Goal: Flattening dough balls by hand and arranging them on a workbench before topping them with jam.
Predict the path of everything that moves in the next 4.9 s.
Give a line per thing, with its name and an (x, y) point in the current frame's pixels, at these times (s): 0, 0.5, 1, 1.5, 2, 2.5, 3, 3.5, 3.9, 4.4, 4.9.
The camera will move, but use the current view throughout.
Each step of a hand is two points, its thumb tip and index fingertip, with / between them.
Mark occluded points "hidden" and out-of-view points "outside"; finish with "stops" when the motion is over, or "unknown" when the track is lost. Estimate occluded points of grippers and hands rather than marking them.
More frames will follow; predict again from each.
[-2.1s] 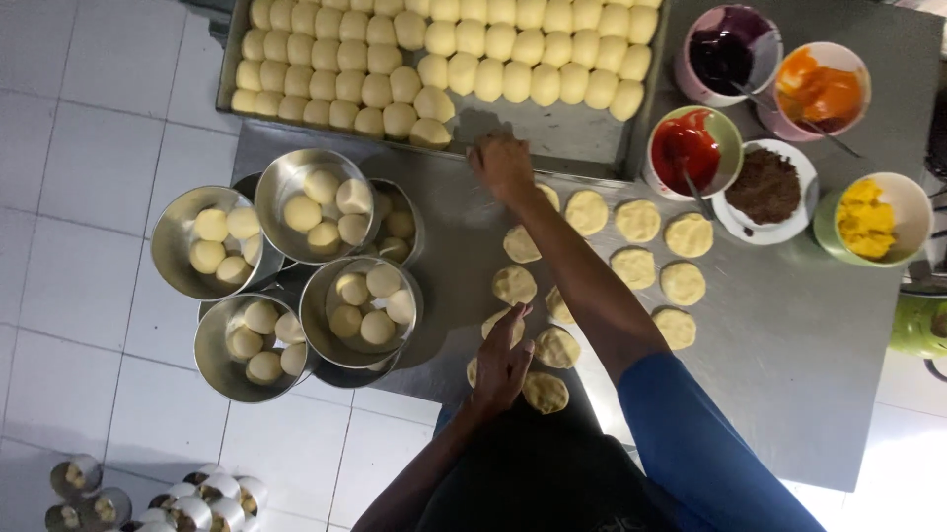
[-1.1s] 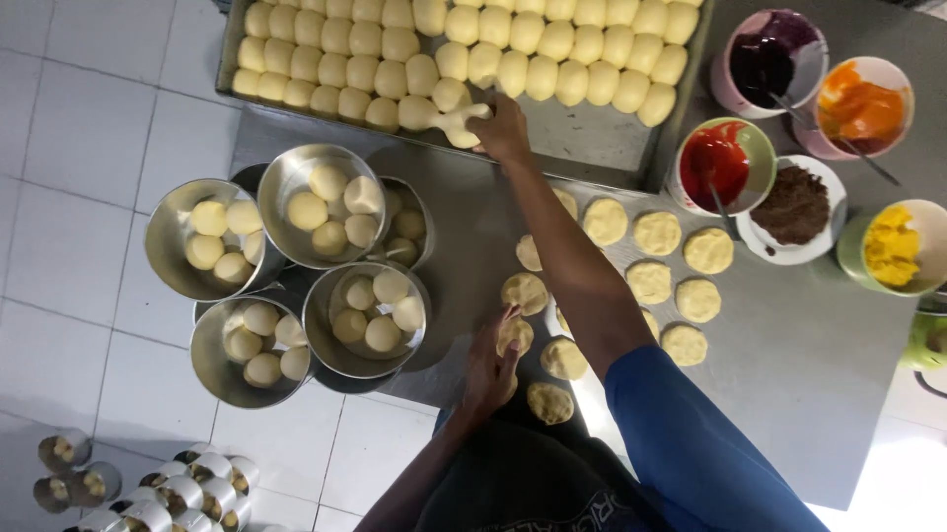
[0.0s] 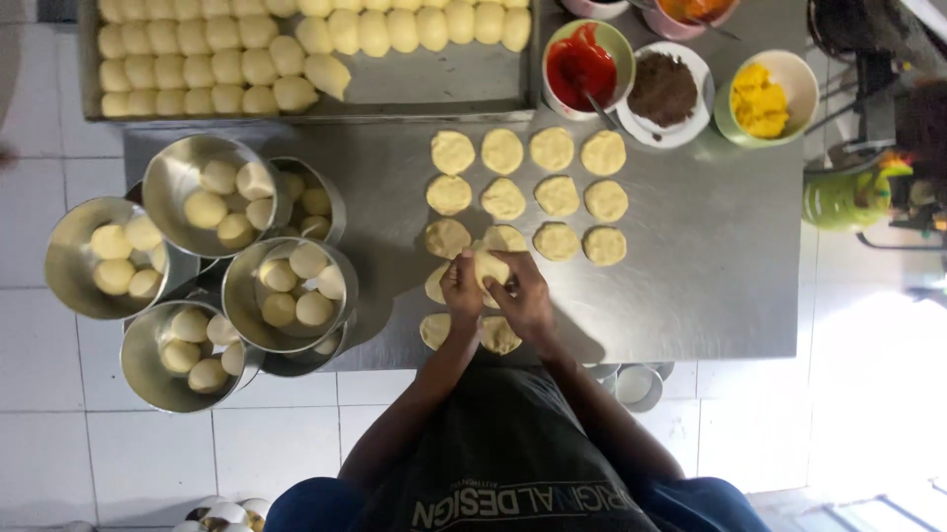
pale dough ball: (490, 269) (541, 314) (552, 278) (566, 286) hidden hidden hidden hidden hidden (562, 289) (562, 289)
pale dough ball: (327, 74) (327, 74) (327, 74) (327, 74) (327, 74) (346, 76) (345, 67) (371, 80) (412, 119) (477, 266) (544, 335)
left hand: (467, 253)/(477, 255) (541, 289)/(535, 292) (571, 313)/(571, 276) (568, 305)/(570, 268) (483, 287)/(480, 257) (460, 280)/(455, 256) (454, 273)/(450, 253) (461, 275)/(458, 252) (450, 271)/(439, 247) (457, 262)/(465, 271) (540, 307)/(546, 307)
right hand: (487, 280)/(494, 250) (550, 322)/(545, 313) (546, 329)/(552, 290) (560, 347)/(569, 315) (449, 185)/(451, 173) (360, 94)/(378, 94) (345, 69)/(356, 59) (375, 81)/(390, 74) (415, 124)/(440, 67) (472, 278)/(473, 251) (556, 339)/(547, 333)

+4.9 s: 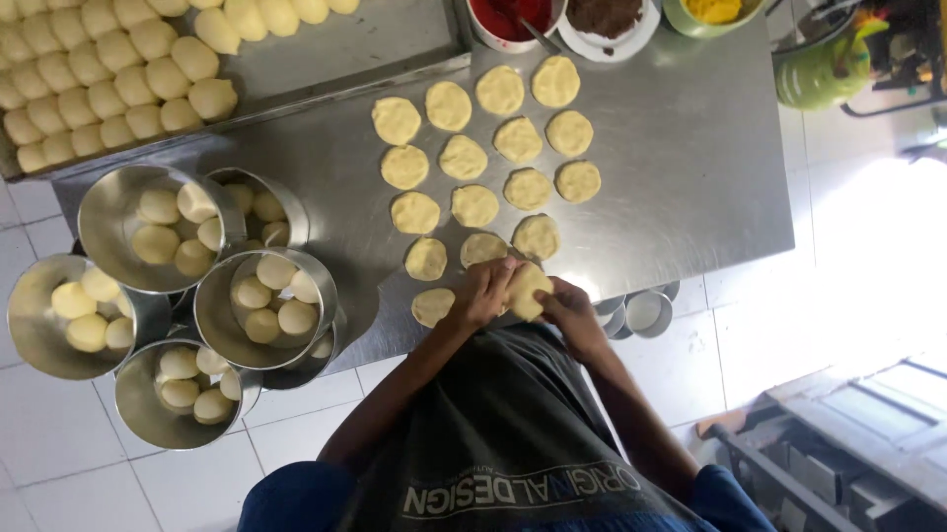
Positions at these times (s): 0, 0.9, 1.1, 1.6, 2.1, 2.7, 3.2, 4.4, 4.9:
pale dough ball: (528, 291) (558, 283) (545, 288) stops
pale dough ball: (343, 4) (343, 4) (343, 4) (343, 4) outside outside (453, 9) (556, 261) (585, 220)
left hand: (514, 265)/(521, 263) (565, 315)/(562, 279) (544, 295)/(544, 268) (473, 262)/(472, 245) (450, 250)/(454, 238) (448, 242)/(451, 231) (448, 247)/(452, 238) (548, 234)/(550, 232) (594, 254)/(592, 212)
right hand: (539, 293)/(529, 289) (553, 344)/(555, 297) (550, 292)/(551, 263) (440, 38)/(438, 28) outside/(460, 4) outside (455, 15)/(451, 11) (566, 262)/(556, 249) (549, 270)/(569, 228)

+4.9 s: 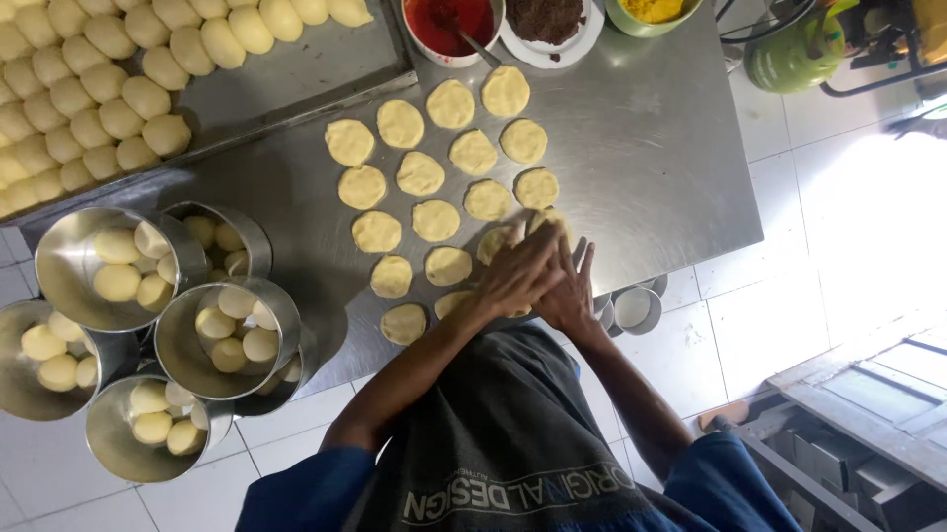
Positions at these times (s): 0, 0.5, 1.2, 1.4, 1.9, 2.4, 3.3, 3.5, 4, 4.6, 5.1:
pale dough ball: (349, 10) (349, 10) (349, 10) (359, 11) (367, 14) (377, 27) (469, 254) (512, 287) (578, 264) (561, 284) (561, 284)
left hand: (556, 263)/(551, 220) (542, 273)/(538, 231) (412, 257)/(415, 225) (391, 258)/(393, 229) (374, 253)/(375, 225) (377, 259)/(384, 230) (463, 235)/(463, 240) (524, 257)/(517, 256) (586, 310)/(591, 265) (532, 269)/(534, 235) (414, 300)/(409, 269)
right hand: (518, 280)/(535, 236) (539, 281)/(551, 244) (382, 63)/(381, 32) (362, 28)/outside (363, 11)/(378, 5) (378, 26)/(394, 23) (466, 263)/(474, 236) (524, 283)/(522, 294) (551, 314)/(570, 274) (575, 233)/(594, 204) (493, 47)/(497, 42)

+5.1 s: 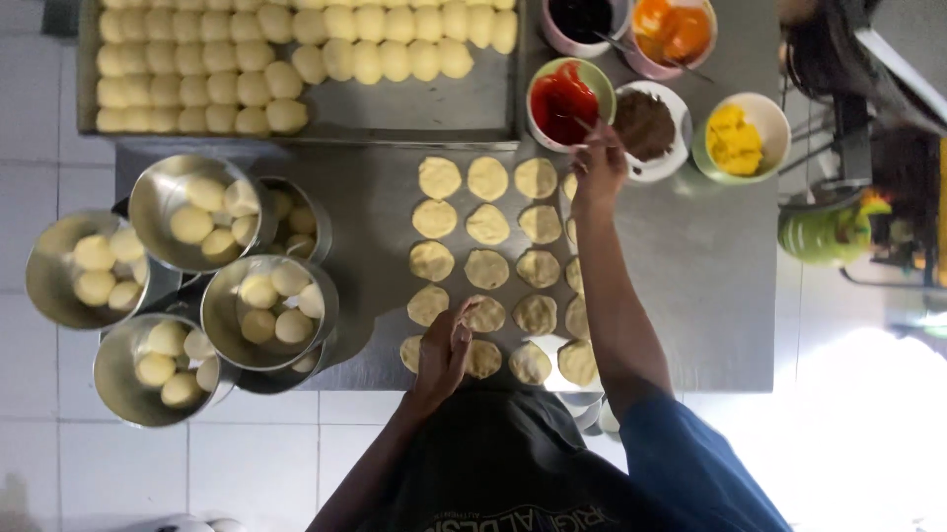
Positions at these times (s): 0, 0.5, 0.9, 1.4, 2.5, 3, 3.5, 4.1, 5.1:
metal spoon with red jam: (587, 129) (594, 93) (582, 75) (582, 100) (629, 146) (622, 182) (637, 173) (623, 197) (584, 95)
left hand: (468, 329)/(468, 299) (444, 325)/(441, 294) (441, 320)/(439, 291) (445, 321)/(441, 290) (414, 339)/(415, 312) (379, 341)/(379, 322) stops
right hand: (598, 134)/(601, 130) (607, 87)/(601, 88) (601, 75)/(588, 76) (597, 98)/(583, 93) (682, 167)/(664, 159) (659, 188)/(644, 187) (678, 175)/(662, 174) (649, 222)/(648, 216) (598, 88)/(588, 89)

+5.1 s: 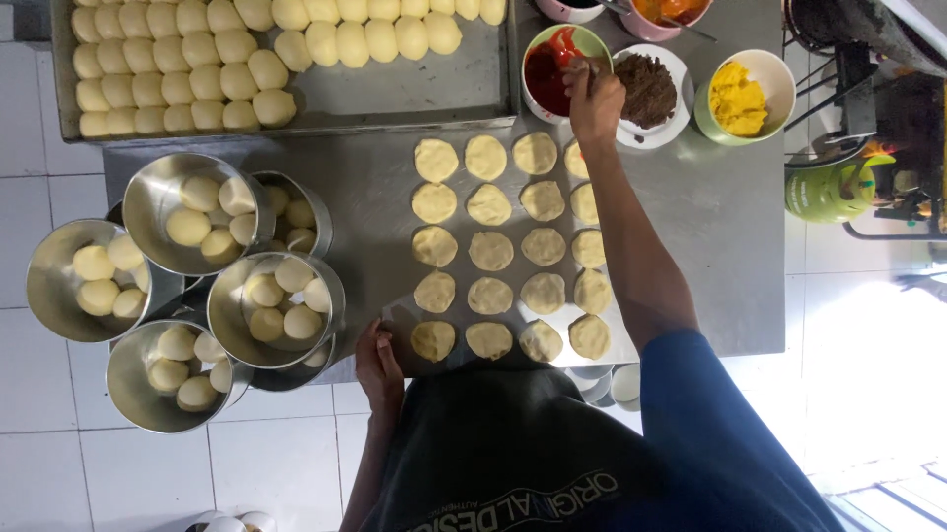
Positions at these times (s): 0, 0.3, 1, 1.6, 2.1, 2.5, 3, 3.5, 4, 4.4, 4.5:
metal spoon with red jam: (570, 69) (568, 72) (600, 84) (570, 154) (580, 153) (565, 171) (598, 82) (563, 75) (572, 92) (584, 90) (584, 98)
right hand: (584, 61)/(574, 62) (596, 69)/(581, 65) (648, 104)/(630, 95) (605, 155)/(589, 152) (614, 151)/(598, 149) (601, 191)/(595, 187) (646, 91)/(629, 85) (587, 68)/(575, 69) (610, 97)/(590, 95) (629, 109)/(613, 101) (629, 111)/(611, 102)

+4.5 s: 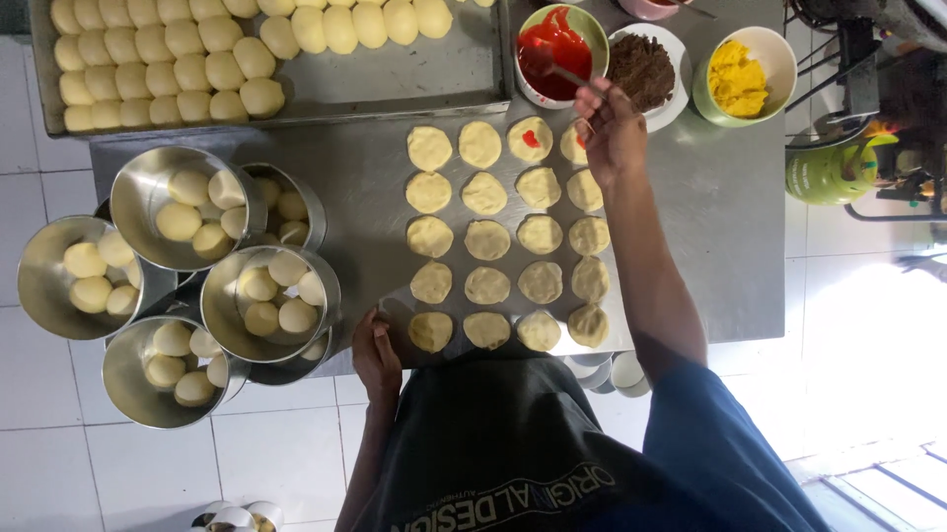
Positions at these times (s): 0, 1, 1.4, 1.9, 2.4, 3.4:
metal spoon with red jam: (571, 77) (524, 147) (530, 138) (580, 59) (568, 56) (456, 143)
right hand: (617, 90)/(599, 81) (578, 144)/(561, 144) (568, 148)/(564, 147) (610, 47)/(594, 46) (597, 54)/(580, 53) (486, 133)/(472, 136)

